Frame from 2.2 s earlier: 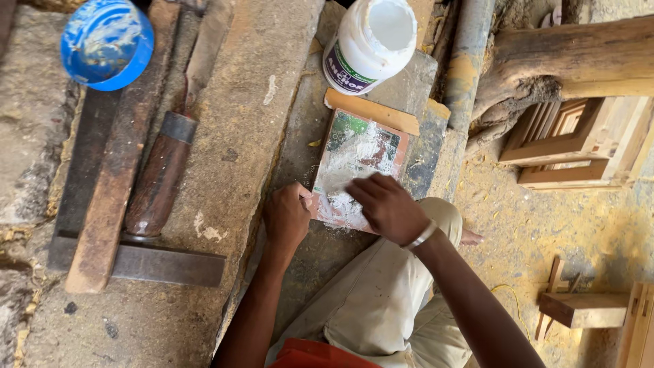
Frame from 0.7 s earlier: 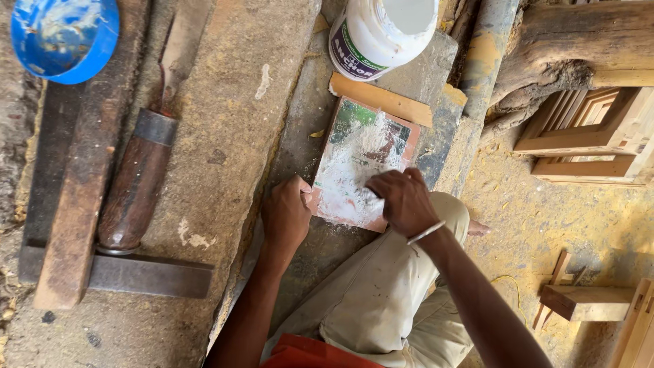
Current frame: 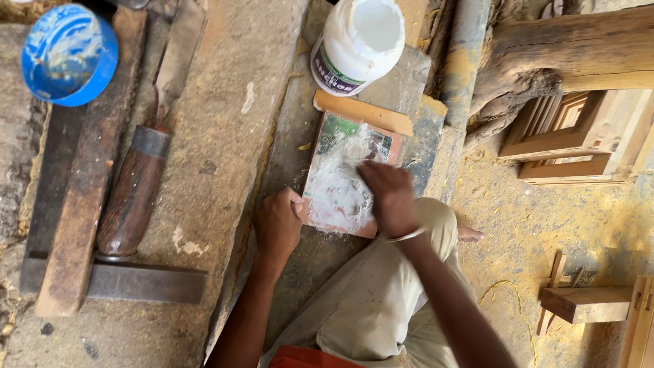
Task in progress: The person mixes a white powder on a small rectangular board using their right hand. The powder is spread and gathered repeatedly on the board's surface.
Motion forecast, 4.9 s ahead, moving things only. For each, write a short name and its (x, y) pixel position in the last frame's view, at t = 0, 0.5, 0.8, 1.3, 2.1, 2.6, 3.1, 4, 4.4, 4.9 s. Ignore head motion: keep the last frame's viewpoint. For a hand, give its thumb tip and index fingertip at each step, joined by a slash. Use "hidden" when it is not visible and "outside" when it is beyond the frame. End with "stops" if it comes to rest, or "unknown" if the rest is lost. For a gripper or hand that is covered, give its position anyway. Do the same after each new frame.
small flat metal scraper: (355, 169) (346, 228) (365, 167) (363, 201) (343, 182) (333, 244) (338, 214) (357, 165) (346, 227) (355, 182)
right hand: (377, 185)/(361, 165) (362, 239)/(345, 222) (381, 187)/(374, 173) (373, 204)/(364, 198) (351, 189)/(341, 180) (350, 239)/(334, 227) (343, 231)/(337, 211) (384, 183)/(364, 171) (359, 231)/(348, 220) (361, 200)/(352, 188)

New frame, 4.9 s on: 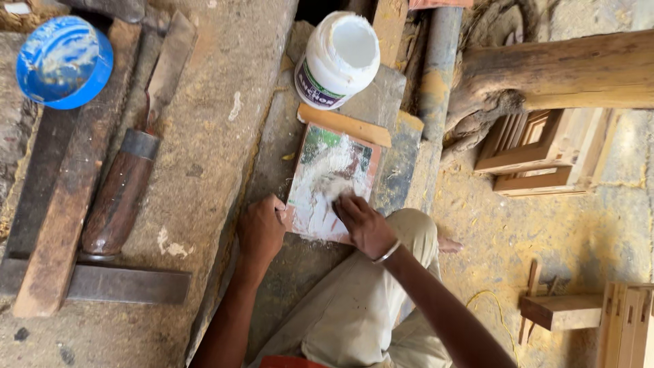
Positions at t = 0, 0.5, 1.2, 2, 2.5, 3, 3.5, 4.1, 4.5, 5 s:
small flat metal scraper: (338, 192) (355, 233) (384, 197) (388, 192) (353, 153) (335, 141) (334, 147) (335, 168) stops
left hand: (286, 211)/(279, 207) (283, 208)/(276, 203) (278, 212)/(275, 209) (302, 172)/(300, 158) (287, 175)/(286, 167) (287, 194)/(281, 178) (290, 197)/(284, 181) stops
right hand: (344, 209)/(335, 198) (367, 236)/(359, 231) (394, 203)/(391, 196) (400, 194)/(401, 192) (355, 156)/(353, 151) (334, 140)/(332, 140) (338, 149)/(337, 146) (334, 167)/(335, 167) (344, 171)/(336, 175) (341, 169)/(336, 171)

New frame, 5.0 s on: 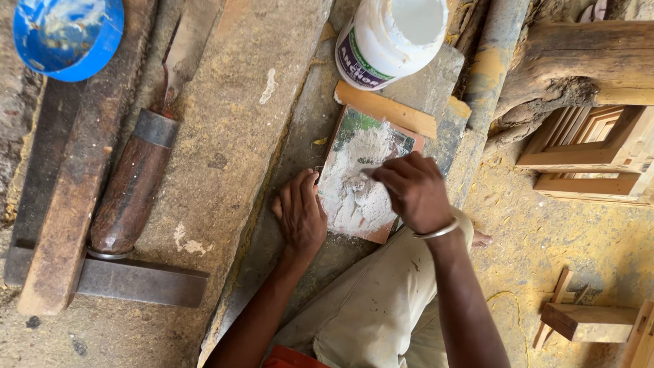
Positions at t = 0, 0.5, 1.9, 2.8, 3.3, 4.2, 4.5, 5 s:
small flat metal scraper: (368, 172) (378, 151) (382, 157) (385, 178) (391, 173) (391, 162) (400, 148) (408, 148)
right hand: (376, 169)/(370, 171) (383, 150)/(382, 151) (386, 159)/(390, 160) (405, 174)/(386, 176) (400, 170)/(395, 173) (399, 163)/(399, 166) (407, 149)/(407, 151) (415, 147)/(416, 155)

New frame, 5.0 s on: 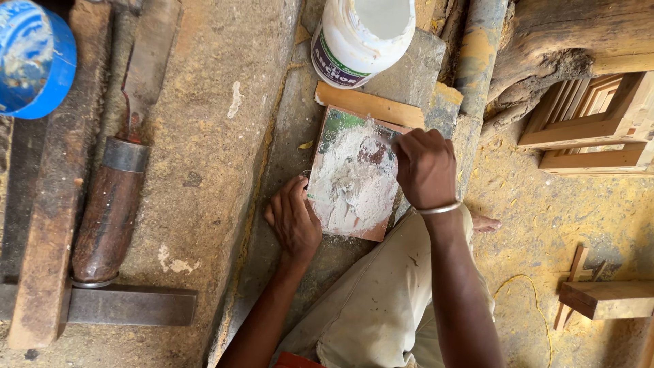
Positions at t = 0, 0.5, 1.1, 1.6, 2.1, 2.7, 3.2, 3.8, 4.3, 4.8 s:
small flat metal scraper: (390, 143) (354, 136) (348, 159) (341, 153) (346, 165) (338, 174) (347, 209) (400, 183) (381, 170) (342, 187)
right hand: (397, 141)/(400, 149) (359, 135)/(360, 138) (354, 154)/(351, 154) (340, 146)/(343, 153) (359, 169)/(355, 166) (371, 172)/(344, 172) (370, 207)/(345, 206) (406, 184)/(401, 191) (381, 171)/(383, 182) (358, 188)/(340, 183)

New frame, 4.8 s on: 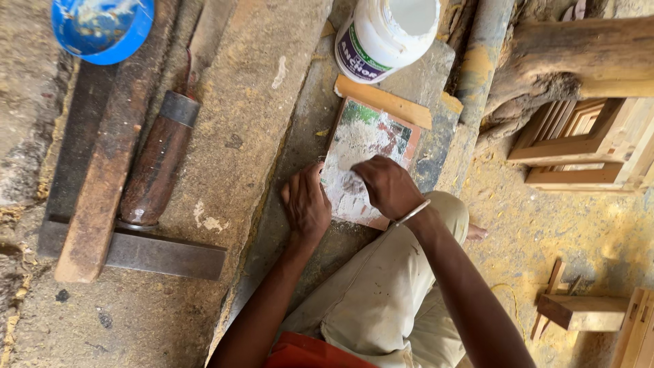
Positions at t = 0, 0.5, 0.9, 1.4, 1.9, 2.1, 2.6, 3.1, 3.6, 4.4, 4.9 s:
small flat metal scraper: (355, 172) (346, 150) (341, 180) (356, 165) (348, 174) (356, 189) (392, 188) (390, 203) (392, 202) (352, 211) (357, 198)
right hand: (370, 174)/(353, 168) (362, 160)/(351, 149) (362, 186)/(340, 178) (376, 169)/(352, 161) (369, 178)/(347, 171) (371, 191)/(352, 187) (401, 190)/(396, 185) (391, 201)/(384, 208) (393, 193)/(391, 211) (354, 211)/(351, 202) (359, 198)/(357, 188)

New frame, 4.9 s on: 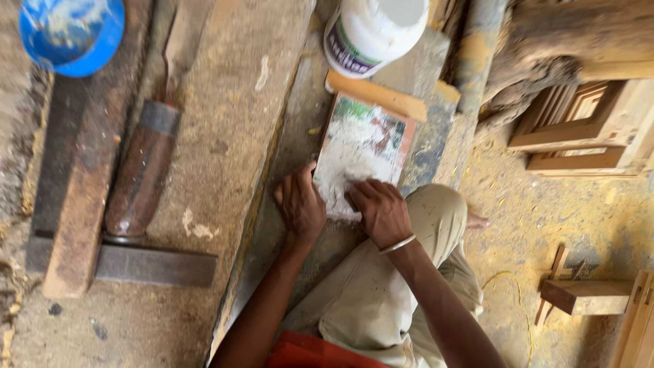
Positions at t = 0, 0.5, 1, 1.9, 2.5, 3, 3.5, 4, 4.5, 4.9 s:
small flat metal scraper: (353, 198) (384, 182) (380, 175) (344, 207) (336, 178) (337, 215) (348, 211) (385, 191) (376, 221) (362, 213)
right hand: (355, 198)/(352, 188) (388, 184)/(388, 194) (380, 174)/(373, 187) (344, 202)/(341, 199) (348, 181)/(337, 177) (336, 212)/(335, 211) (358, 214)/(358, 211) (389, 198)/(386, 205) (372, 220)/(365, 229) (356, 204)/(358, 220)

